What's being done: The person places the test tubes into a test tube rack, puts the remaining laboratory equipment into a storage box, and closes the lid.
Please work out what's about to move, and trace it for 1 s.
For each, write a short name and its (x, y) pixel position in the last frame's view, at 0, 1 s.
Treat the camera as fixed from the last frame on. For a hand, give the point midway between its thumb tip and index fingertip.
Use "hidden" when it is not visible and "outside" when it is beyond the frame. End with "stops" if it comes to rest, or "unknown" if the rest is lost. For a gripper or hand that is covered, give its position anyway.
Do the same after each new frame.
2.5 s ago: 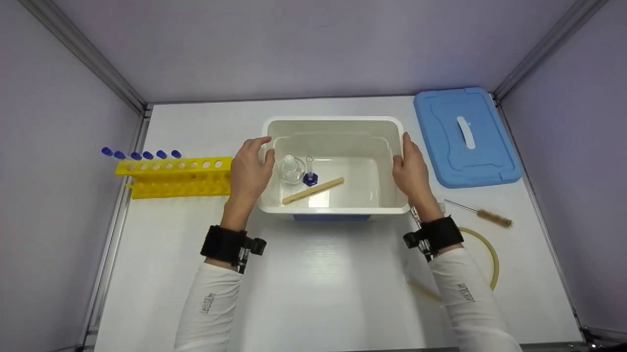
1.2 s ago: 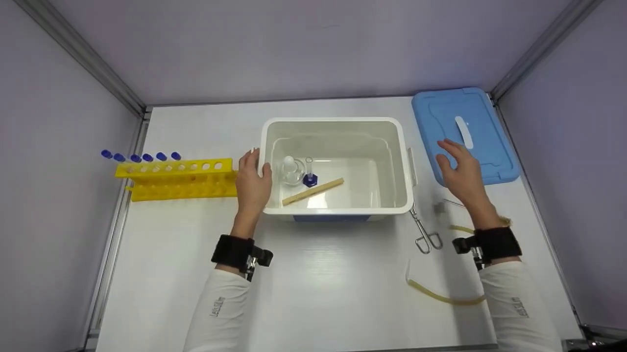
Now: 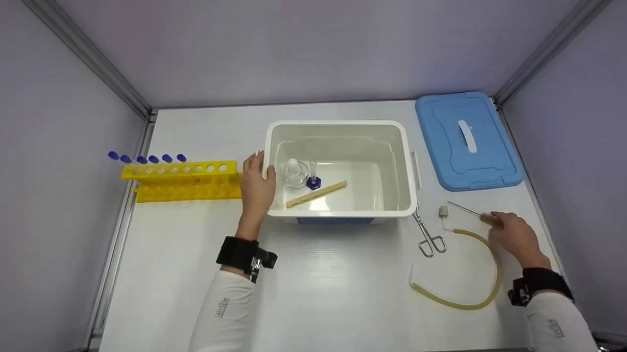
test tube brush with wire handle: (485, 217) (481, 194)
right hand: (491, 219) (489, 206)

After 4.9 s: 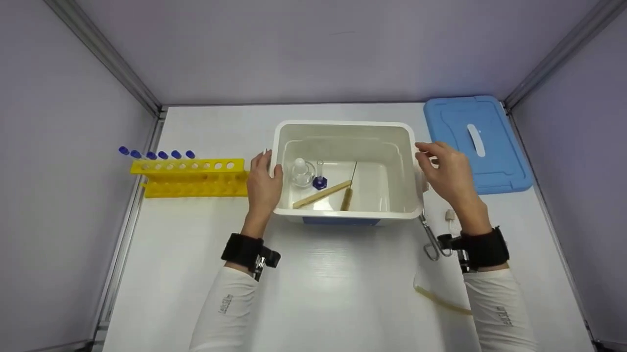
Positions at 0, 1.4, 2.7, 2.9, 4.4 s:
metal crucible tongs: (427, 230) (425, 225) (427, 219) (429, 217) (422, 140)
right hand: (417, 149) (425, 226) (427, 223) (427, 218) (420, 144)

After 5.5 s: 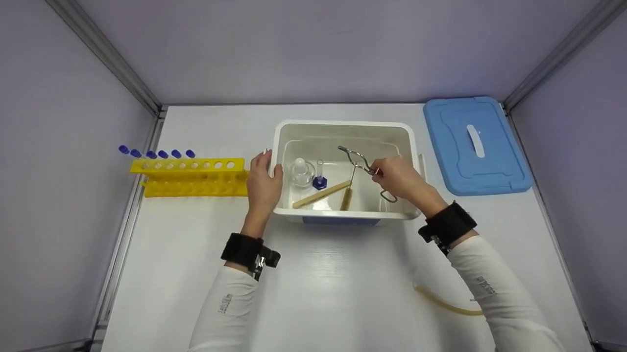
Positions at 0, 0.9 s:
metal crucible tongs: (372, 173) (369, 190)

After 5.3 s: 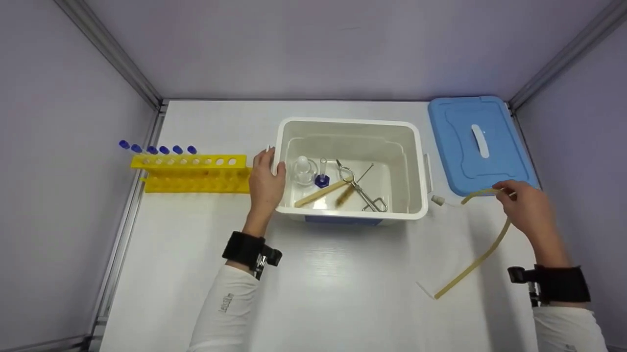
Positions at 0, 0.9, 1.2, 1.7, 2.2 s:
yellow rubber tubing with stopper and glass ends: (502, 238) (557, 159) (561, 142) (556, 121) (552, 103)
right hand: (494, 189) (570, 123) (592, 101) unknown

